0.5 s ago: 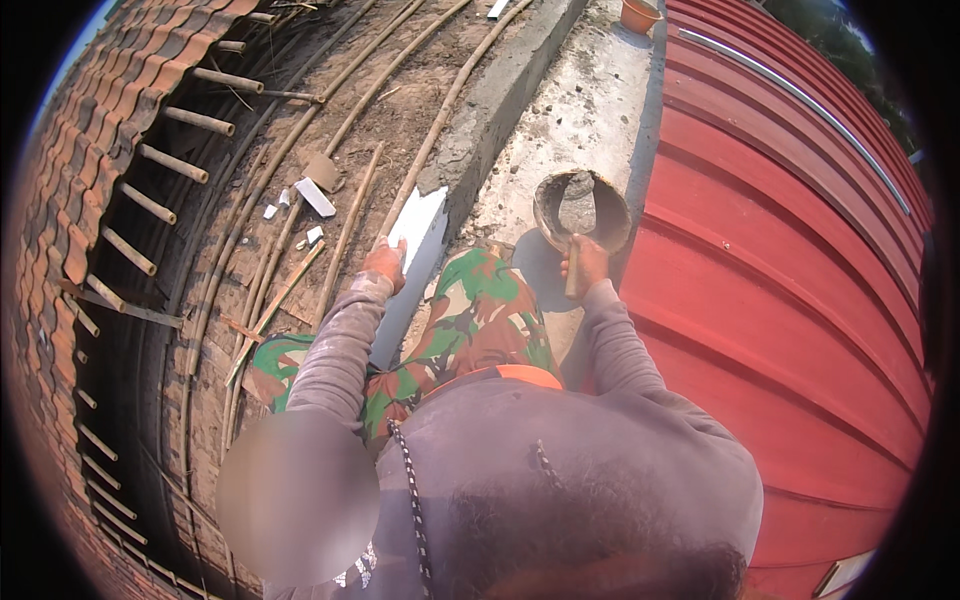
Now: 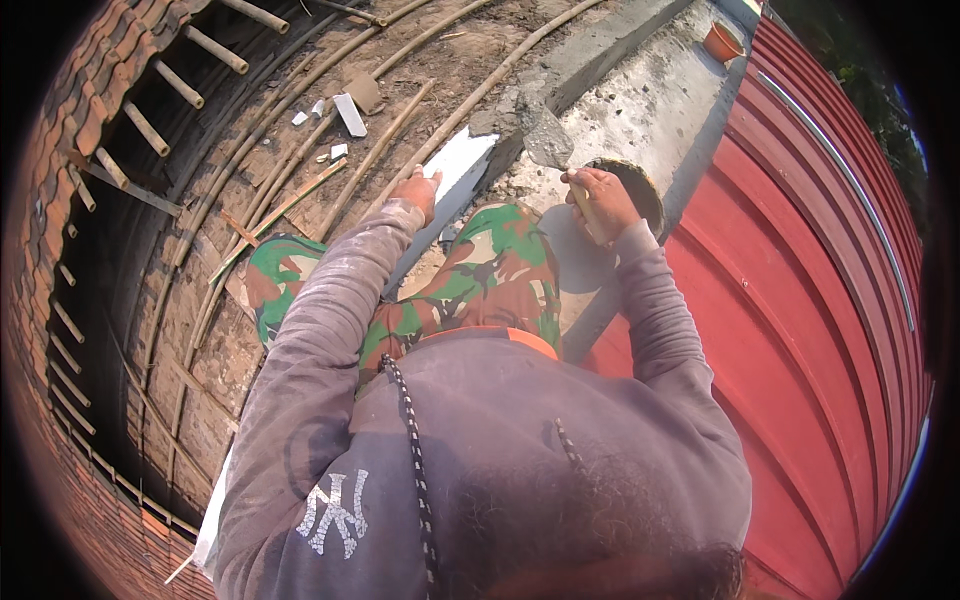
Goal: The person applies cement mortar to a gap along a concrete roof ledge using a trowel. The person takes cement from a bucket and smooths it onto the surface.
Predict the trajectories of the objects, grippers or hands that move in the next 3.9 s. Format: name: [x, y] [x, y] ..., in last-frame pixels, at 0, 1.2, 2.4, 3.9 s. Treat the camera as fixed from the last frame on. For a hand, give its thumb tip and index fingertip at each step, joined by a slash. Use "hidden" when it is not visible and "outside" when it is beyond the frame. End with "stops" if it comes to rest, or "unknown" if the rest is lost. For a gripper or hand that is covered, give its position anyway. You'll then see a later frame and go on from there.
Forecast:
wooden-handled trowel: [562, 168] [535, 121] [584, 106] [665, 157]
left hand: [419, 202]/[436, 171] [422, 202]/[429, 173] [426, 208]/[430, 173] [462, 202]/[433, 171]
right hand: [576, 175]/[565, 182] [549, 126]/[558, 143] [586, 113]/[587, 127] [642, 164]/[648, 163]

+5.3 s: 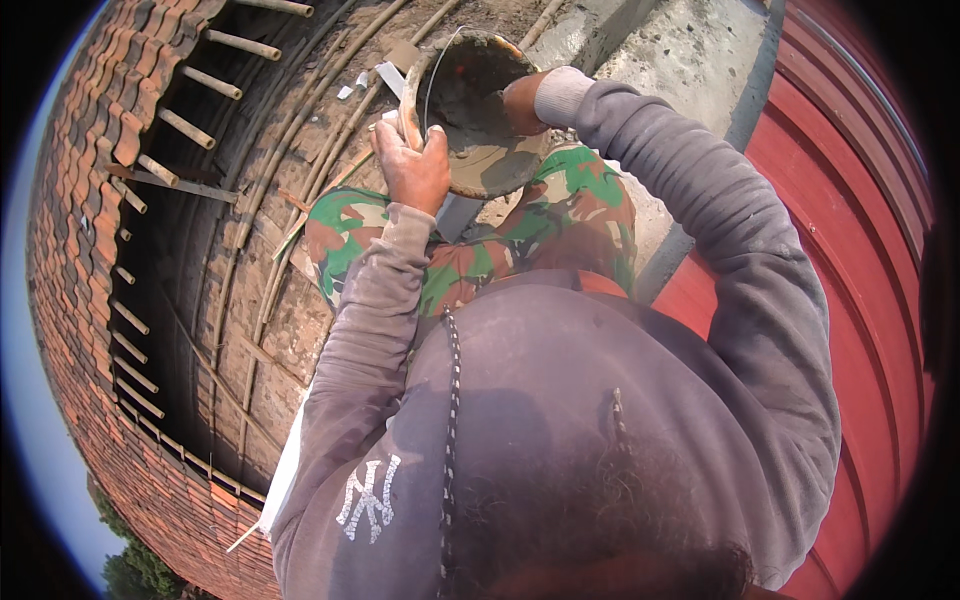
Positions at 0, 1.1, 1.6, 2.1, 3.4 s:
wooden-handled trowel: hidden [664, 109] [610, 73] [583, 101] [570, 120]
mortar bucket with wire handle: [477, 117] [443, 111] [449, 112] [457, 106] [442, 118]
left hand: [438, 132]/[414, 128] [364, 136]/[368, 141] [372, 152]/[366, 149] [395, 144]/[378, 142] [386, 154]/[374, 152]
right hand: [529, 126]/[546, 122] [665, 123]/[646, 117] [596, 71]/[587, 72] [596, 106]/[576, 108] [579, 116]/[566, 129]

